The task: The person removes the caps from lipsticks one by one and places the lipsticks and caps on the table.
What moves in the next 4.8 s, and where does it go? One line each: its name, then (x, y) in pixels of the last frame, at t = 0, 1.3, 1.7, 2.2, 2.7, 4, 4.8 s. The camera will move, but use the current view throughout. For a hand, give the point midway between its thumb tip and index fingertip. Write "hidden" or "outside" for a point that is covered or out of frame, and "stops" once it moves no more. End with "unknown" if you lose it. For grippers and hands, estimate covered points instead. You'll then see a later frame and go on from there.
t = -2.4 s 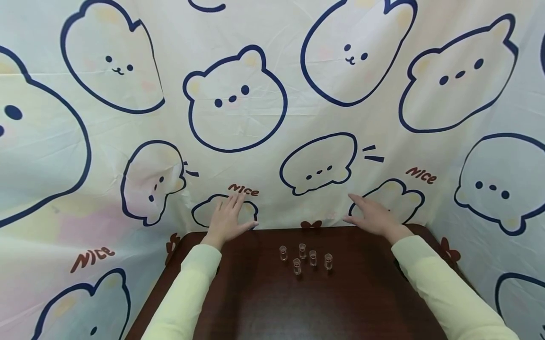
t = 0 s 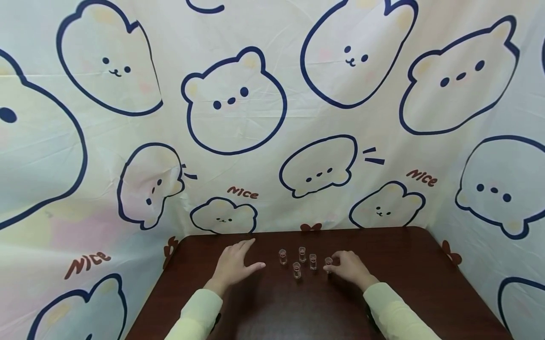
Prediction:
silver lipstick tube: (329, 270) (330, 269) (329, 267) (328, 262) (322, 256) (311, 242) (305, 238)
clear lipstick cap: (329, 262) (331, 261) (332, 260) (333, 257) (332, 252) (324, 240) (319, 238)
left hand: (254, 252) (256, 263) (256, 265) (255, 265) (260, 264) (270, 253) (278, 244)
right hand: (323, 264) (324, 268) (326, 265) (325, 260) (323, 254) (317, 241) (312, 237)

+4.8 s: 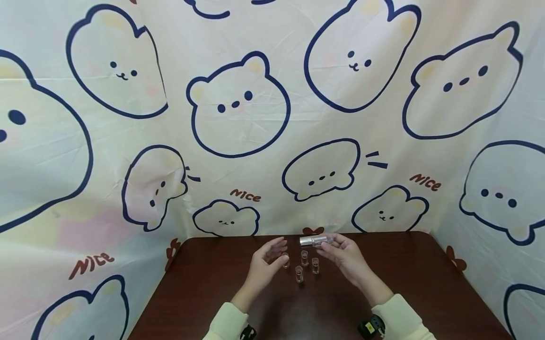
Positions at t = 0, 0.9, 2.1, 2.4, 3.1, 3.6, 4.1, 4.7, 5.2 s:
silver lipstick tube: (308, 241) (304, 240) (303, 244) (302, 243) (303, 245) (304, 247) (304, 247) (288, 243) (283, 243)
clear lipstick cap: (322, 241) (318, 239) (316, 242) (316, 243) (316, 243) (317, 245) (318, 245) (331, 240) (337, 240)
left hand: (281, 247) (294, 243) (297, 245) (297, 246) (297, 247) (298, 248) (296, 248) (280, 246) (276, 245)
right hand: (314, 240) (310, 239) (306, 243) (307, 243) (307, 244) (308, 245) (310, 244) (323, 240) (330, 239)

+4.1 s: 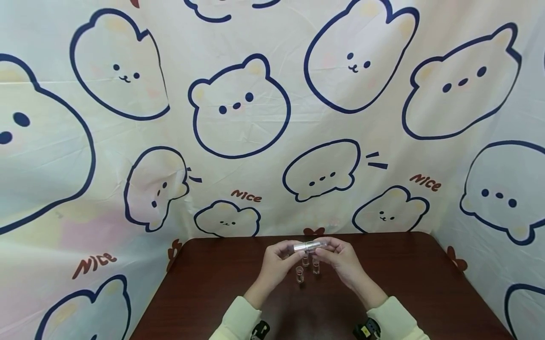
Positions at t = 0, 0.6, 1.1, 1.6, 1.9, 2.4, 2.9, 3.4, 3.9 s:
silver lipstick tube: (305, 246) (288, 243) (284, 242) (278, 244) (276, 244) (271, 244) (265, 245) (259, 245) (247, 248)
clear lipstick cap: (318, 245) (331, 240) (338, 240) (351, 239) (359, 240) (374, 241) (388, 243) (398, 245) (404, 250)
left hand: (297, 248) (281, 246) (276, 244) (270, 246) (268, 247) (263, 245) (257, 243) (252, 246) (243, 250)
right hand: (310, 244) (324, 240) (330, 239) (344, 238) (352, 239) (366, 240) (381, 242) (392, 243) (399, 250)

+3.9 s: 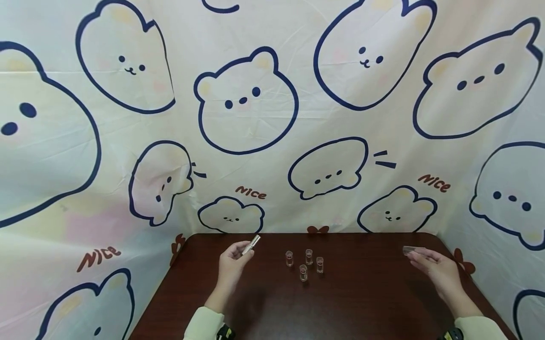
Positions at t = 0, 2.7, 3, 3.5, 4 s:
silver lipstick tube: (251, 246) (210, 262) (210, 263) (208, 269) (207, 274)
clear lipstick cap: (411, 251) (433, 282) stops
left hand: (247, 248) (206, 264) (205, 265) (204, 273) (203, 278)
right hand: (406, 251) (424, 291) stops

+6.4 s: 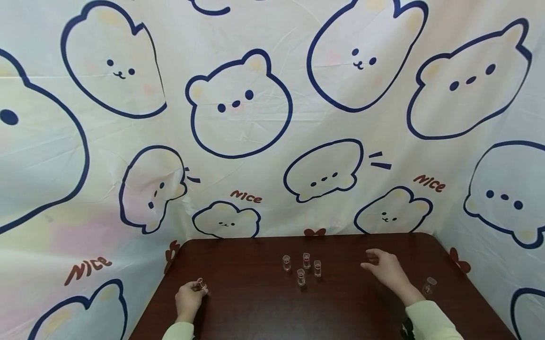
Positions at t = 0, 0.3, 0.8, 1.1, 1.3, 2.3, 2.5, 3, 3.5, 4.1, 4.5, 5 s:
silver lipstick tube: (318, 272) (318, 272) (318, 272) (318, 272) (318, 272) (317, 271) (317, 268) (319, 258) (318, 252) (318, 249) (318, 244) (315, 238)
clear lipstick cap: (318, 265) (318, 265) (318, 265) (318, 265) (318, 265) (317, 264) (318, 262) (322, 252) (326, 247) (329, 243) (330, 240) (328, 235)
left hand: (198, 289) (198, 289) (198, 289) (199, 289) (199, 289) (198, 288) (199, 288) (200, 286) (196, 276) (205, 261) (221, 253) (242, 246)
right hand: (359, 259) (344, 262) (320, 266) (314, 267) (311, 269) (310, 270) (311, 268) (314, 257) (316, 250) (321, 245) (322, 242) (320, 237)

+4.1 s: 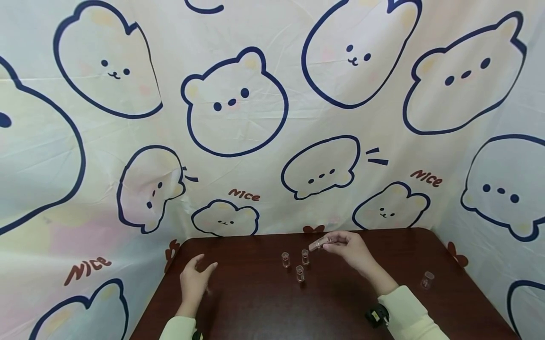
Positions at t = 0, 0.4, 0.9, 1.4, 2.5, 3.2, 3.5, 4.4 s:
silver lipstick tube: (316, 246) (315, 241) (313, 235) (309, 232) (304, 232) (302, 233) (301, 233) (295, 234)
clear lipstick cap: (326, 240) (327, 237) (325, 232) (324, 230) stops
left hand: (204, 259) (220, 251) (240, 244) (264, 241) (290, 233) (296, 234) (295, 235) (288, 236)
right hand: (318, 242) (319, 239) (317, 234) (315, 232) (309, 231) (305, 233) (305, 234) (311, 231)

